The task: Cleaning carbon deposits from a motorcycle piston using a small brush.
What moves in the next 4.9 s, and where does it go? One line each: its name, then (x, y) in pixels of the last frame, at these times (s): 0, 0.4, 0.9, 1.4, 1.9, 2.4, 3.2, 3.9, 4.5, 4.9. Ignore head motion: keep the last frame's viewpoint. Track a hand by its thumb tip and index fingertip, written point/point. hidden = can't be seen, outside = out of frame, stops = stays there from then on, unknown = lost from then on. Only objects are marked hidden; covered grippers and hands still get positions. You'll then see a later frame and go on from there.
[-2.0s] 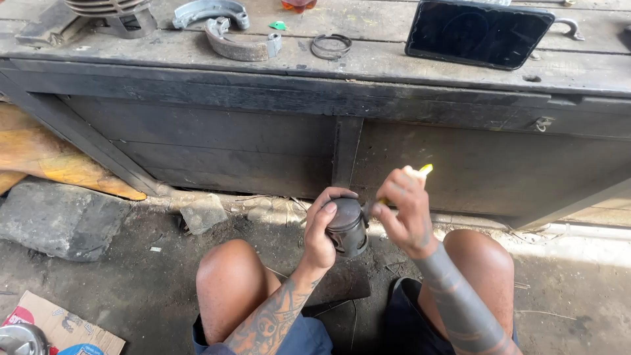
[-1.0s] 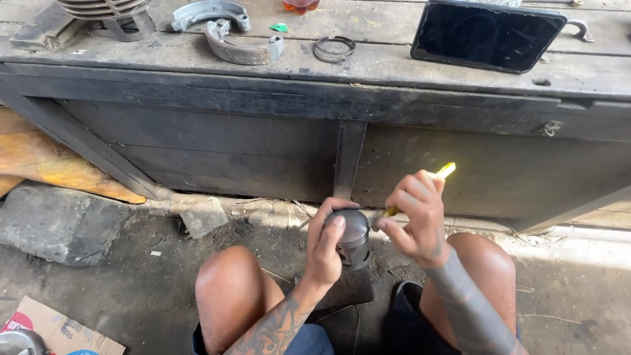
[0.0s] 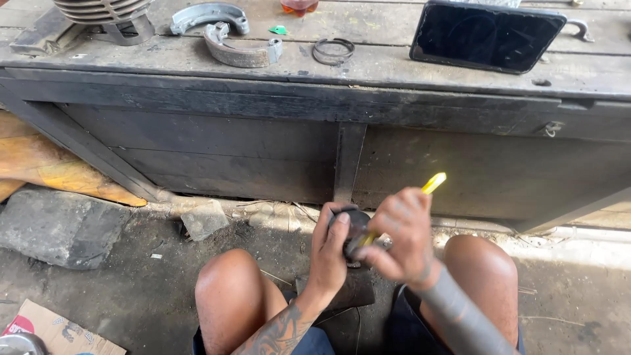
gray metal piston: (355, 235) (356, 242) (352, 235) (350, 233) (348, 237) (356, 243) (354, 247) (355, 250) (332, 223) (337, 219)
small yellow brush: (398, 212) (416, 198) (396, 210) (397, 210) (407, 203) (413, 194) (404, 212) (414, 203) (408, 202) (389, 214)
left hand: (345, 221)/(357, 213) (338, 220)/(352, 212) (338, 217)/(354, 212) (338, 217)/(350, 209) (331, 218)/(345, 213) (333, 220)/(347, 214) (337, 223)/(356, 215) (335, 226)/(353, 218) (312, 196)/(332, 194) (318, 191)/(336, 187)
right hand: (351, 252)/(367, 236) (372, 224)/(391, 221) (350, 254)/(366, 235) (347, 249)/(364, 231) (362, 235)/(375, 224) (365, 220)/(384, 217) (357, 252)/(373, 236) (369, 233)/(385, 224) (415, 188)/(394, 203) (398, 208)/(382, 215)

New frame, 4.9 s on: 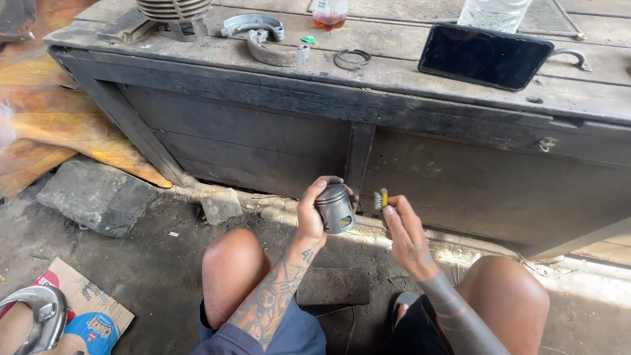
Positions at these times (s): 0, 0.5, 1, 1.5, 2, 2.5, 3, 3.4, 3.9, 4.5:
gray metal piston: (336, 208) (368, 216) (371, 202) (353, 203) (335, 215) (338, 224) stops
small yellow brush: (385, 209) (386, 237) (391, 228) (375, 228) (381, 212) (388, 227) (379, 235) (386, 229) stops
left hand: (322, 181)/(339, 180) (360, 198)/(361, 185) (195, 174)/(213, 156) (349, 201)/(351, 182) (314, 199)/(345, 199) (326, 210)/(349, 210) (325, 209)/(347, 199) (328, 211)/(345, 196) (334, 214)/(348, 195) (333, 214)/(349, 196)
right hand: (393, 204)/(378, 210) (349, 233)/(363, 207) (367, 218)/(373, 204) (341, 226)/(354, 198) (384, 209)/(374, 198) (363, 229)/(359, 218) (362, 225)/(358, 220) (365, 219)/(362, 214) stops

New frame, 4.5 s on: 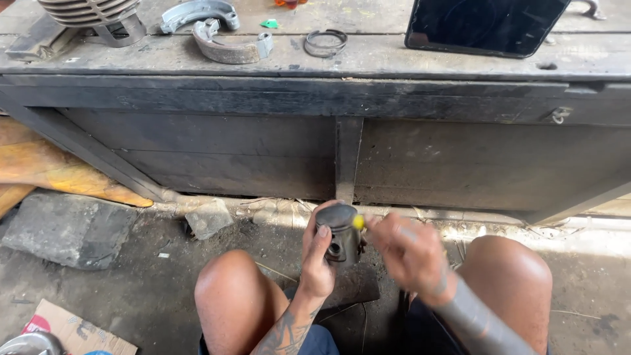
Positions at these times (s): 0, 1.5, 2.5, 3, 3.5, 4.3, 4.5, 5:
small yellow brush: (396, 238) (392, 243) (405, 211) (406, 205) (401, 210) (391, 225) (386, 229) (385, 226)
left hand: (328, 229)/(343, 202) (315, 231)/(344, 206) (313, 234)/(343, 214) (313, 232)/(339, 210) (319, 236)/(341, 211) (319, 241)/(342, 211) stops
right hand: (369, 230)/(366, 222) (364, 244)/(354, 235) (373, 234)/(362, 229) (375, 226)/(367, 221) (373, 233)/(366, 227) (371, 238)/(362, 236) (370, 237)/(359, 240) (366, 238)/(354, 238)

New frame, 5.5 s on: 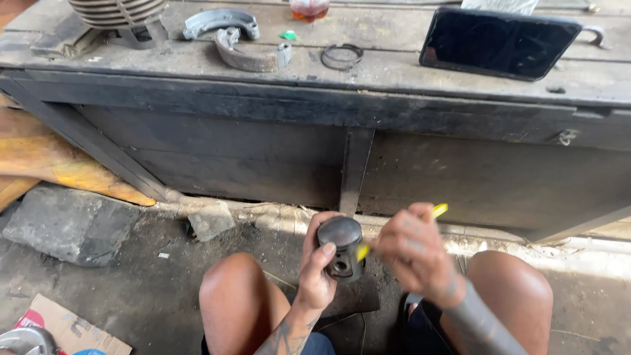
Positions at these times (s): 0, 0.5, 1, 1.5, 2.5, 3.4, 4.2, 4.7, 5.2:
gray metal piston: (342, 248) (343, 251) (344, 256) (341, 255) (338, 252) (338, 256) (343, 261) (341, 265) (335, 267)
small yellow brush: (400, 232) (407, 229) (414, 222) (403, 234) (397, 241) (411, 226) (397, 239) (463, 203) (477, 223)
left hand: (331, 252)/(343, 219) (335, 252)/(347, 221) (334, 257)/(343, 225) (333, 258)/(338, 223) (332, 255)/(337, 225) (328, 257)/(331, 229) (333, 253)/(339, 234) (328, 262)/(340, 233) (312, 251)/(342, 237)
right hand: (377, 249)/(367, 243) (378, 248)/(368, 247) (382, 244)/(375, 243) (375, 253)/(365, 248) (374, 252)/(363, 249) (376, 242)/(372, 240) (377, 250)/(365, 246) (436, 211)/(433, 198) (453, 230)/(451, 216)

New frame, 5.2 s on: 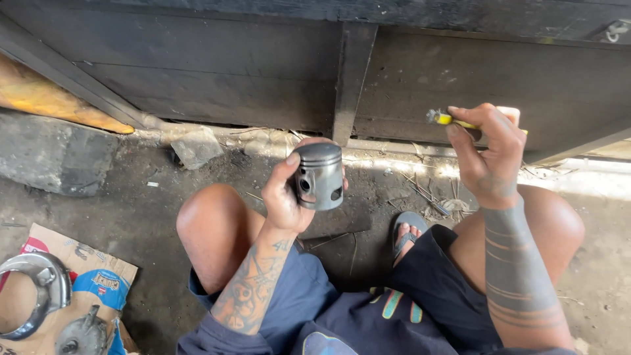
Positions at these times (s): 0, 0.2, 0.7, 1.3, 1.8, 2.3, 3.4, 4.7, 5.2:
gray metal piston: (319, 177) (328, 183) (329, 193) (350, 235) (328, 209) (334, 185) (343, 188) stops
small yellow brush: (477, 124) (474, 134) (476, 136) (463, 130) (446, 140) (402, 168) (400, 159) (416, 155) (412, 158)
left hand: (293, 160)/(328, 145) (300, 165)/(338, 151) (302, 169)/(346, 145) (326, 214)/(358, 185) (317, 199)/(336, 170) (313, 178)/(336, 145) (333, 174)/(346, 154) (333, 167)/(346, 150) (328, 168)/(344, 153)
right hand: (450, 135)/(449, 119) (446, 142)/(444, 128) (447, 147)/(447, 130) (432, 144)/(431, 126) (417, 154)/(417, 138) (382, 170)/(373, 157) (373, 177)/(366, 165) (383, 174)/(375, 163) (381, 172)/(372, 162)

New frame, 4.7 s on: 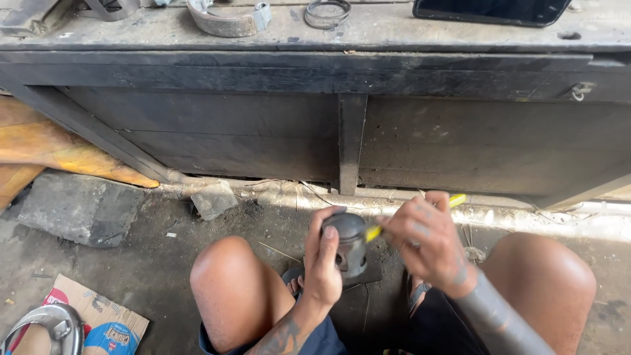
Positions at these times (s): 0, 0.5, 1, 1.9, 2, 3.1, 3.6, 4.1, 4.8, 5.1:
gray metal piston: (347, 245) (346, 249) (341, 249) (344, 256) (345, 254) (345, 255) (342, 249) (342, 257) (321, 267) (321, 265)
small yellow brush: (412, 218) (408, 221) (395, 227) (406, 225) (401, 228) (403, 227) (407, 217) (408, 222) (423, 205) (424, 207)
left hand: (332, 230)/(346, 211) (328, 231)/(345, 214) (317, 228)/(344, 212) (323, 234)/(351, 219) (322, 233)/(352, 218) (322, 230)/(352, 217) (319, 231)/(348, 215) (314, 229)/(346, 217) (288, 237)/(334, 221) (292, 245)/(334, 220)
right hand: (382, 236)/(373, 226) (379, 234)/(370, 225) (378, 239)/(362, 229) (383, 243)/(371, 233) (379, 247)/(367, 238) (381, 242)/(368, 230) (383, 237)/(370, 229) (379, 234)/(369, 227) (402, 214)/(395, 196) (406, 217)/(405, 197)

